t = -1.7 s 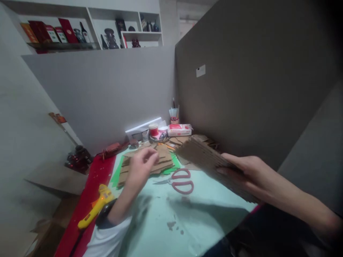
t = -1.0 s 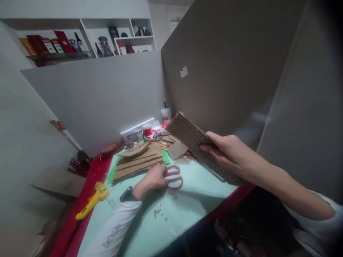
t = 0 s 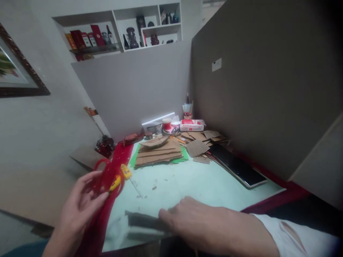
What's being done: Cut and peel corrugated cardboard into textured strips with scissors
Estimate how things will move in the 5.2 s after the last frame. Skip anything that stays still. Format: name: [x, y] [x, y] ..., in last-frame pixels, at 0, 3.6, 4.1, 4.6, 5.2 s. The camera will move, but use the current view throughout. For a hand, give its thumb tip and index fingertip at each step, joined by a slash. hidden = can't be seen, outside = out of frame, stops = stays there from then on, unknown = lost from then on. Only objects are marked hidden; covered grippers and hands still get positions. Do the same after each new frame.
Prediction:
corrugated cardboard sheet: [155, 224] [194, 176] [194, 174] [150, 171] [143, 174]
red-handled scissors: [106, 180] [163, 165] stops
right hand: [182, 218]/[170, 215] [185, 157]/[184, 156] [188, 161]/[184, 161] [157, 169]/[156, 176] [162, 136]/[163, 135]

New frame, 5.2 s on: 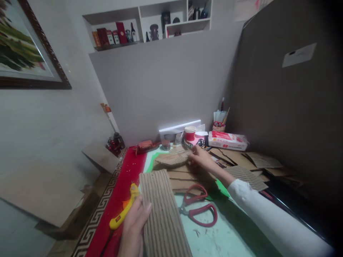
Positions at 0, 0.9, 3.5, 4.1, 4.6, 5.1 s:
corrugated cardboard sheet: [163, 218] [171, 252] outside outside outside outside
boat-shaped cardboard piece: [173, 158] [214, 244] [225, 236] stops
left hand: [153, 198]/[152, 192] [157, 204]/[153, 198] outside [189, 256]/[189, 240] outside [170, 254]/[164, 226]
right hand: [186, 151]/[187, 149] [237, 227]/[236, 225] outside outside/[242, 255] outside outside

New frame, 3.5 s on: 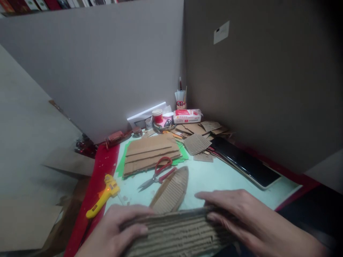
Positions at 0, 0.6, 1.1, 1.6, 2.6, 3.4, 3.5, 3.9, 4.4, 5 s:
corrugated cardboard sheet: [180, 234] [167, 229] [177, 226] [173, 243] [150, 226] [152, 228] [155, 228] [158, 224] [142, 211] [126, 198]
left hand: [151, 218]/[156, 212] [151, 207]/[155, 198] [149, 243]/[162, 218] [131, 210]/[131, 196] [151, 204]/[145, 200] [149, 207]/[139, 200] [149, 206]/[136, 196] [145, 208]/[122, 194] unknown
right hand: [213, 215]/[197, 201] [207, 206]/[188, 191] [215, 210]/[194, 193] [214, 228]/[210, 235] [172, 252]/[157, 235] [168, 216]/[163, 206] [169, 212]/[165, 201] [173, 218]/[164, 201] [193, 155]/[185, 157] [160, 171]/[156, 166]

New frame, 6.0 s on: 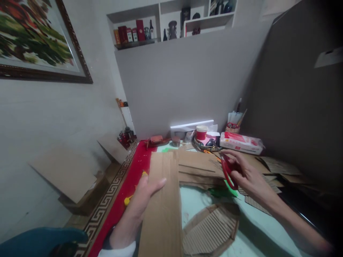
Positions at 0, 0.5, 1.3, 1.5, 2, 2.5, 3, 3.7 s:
corrugated cardboard sheet: [162, 206] [162, 204] [180, 208] [181, 205] [181, 207] [180, 206] [181, 207] [179, 215]
red-handled scissors: [226, 170] [232, 204] [240, 210] [241, 209] [239, 211] [238, 211] [238, 211] [254, 192]
left hand: [167, 179]/[164, 172] [170, 181]/[167, 174] [194, 189]/[191, 179] [195, 188]/[190, 176] [193, 190]/[190, 179] [191, 189]/[188, 179] [193, 190]/[189, 181] [177, 175]/[171, 170]
right hand: [228, 171]/[220, 155] [219, 217]/[207, 183] [226, 225]/[212, 211] [226, 222]/[219, 213] [224, 224]/[217, 215] [224, 226]/[218, 215] [222, 225]/[217, 213] [247, 189]/[241, 184]

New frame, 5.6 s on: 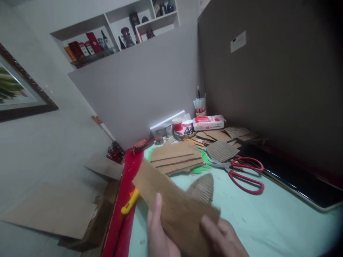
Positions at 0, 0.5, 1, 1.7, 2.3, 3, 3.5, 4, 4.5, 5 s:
corrugated cardboard sheet: [174, 207] [168, 203] [164, 195] [173, 191] [171, 187] [181, 191] [185, 194] [193, 181] [198, 180] [197, 185]
red-handled scissors: [238, 171] hidden hidden [207, 182] [201, 176] [207, 181] [208, 180] [226, 170] [229, 160] [223, 163]
small cardboard offcut: hidden hidden hidden hidden hidden hidden hidden [202, 151] [207, 145] [207, 146]
left hand: [156, 193]/[159, 188] [165, 193]/[168, 188] [169, 191]/[168, 183] [177, 193]/[173, 179] [175, 187]/[170, 180] [182, 197]/[177, 186] [188, 184]/[189, 185] [205, 169]/[201, 165] [214, 163]/[209, 162] [216, 168]/[214, 165]

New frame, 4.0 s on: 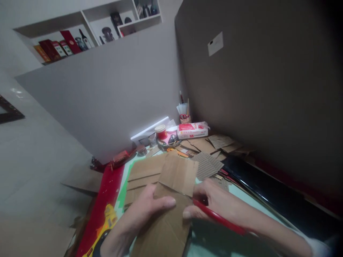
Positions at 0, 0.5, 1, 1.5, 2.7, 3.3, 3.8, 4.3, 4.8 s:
corrugated cardboard sheet: [167, 220] [174, 216] [175, 221] [160, 216] outside outside outside outside outside
red-handled scissors: [204, 209] [209, 189] [203, 189] [195, 171] [210, 180] stops
small cardboard offcut: [180, 173] [187, 164] [187, 164] hidden [193, 164] stops
left hand: [181, 203]/[180, 190] [193, 190]/[189, 186] [197, 193]/[196, 188] [164, 172]/[165, 165] outside outside outside outside outside/[169, 214]
right hand: [181, 221]/[208, 213] [180, 190]/[208, 193] [178, 190]/[200, 193] [196, 177]/[196, 170] outside outside outside outside outside/[255, 256]

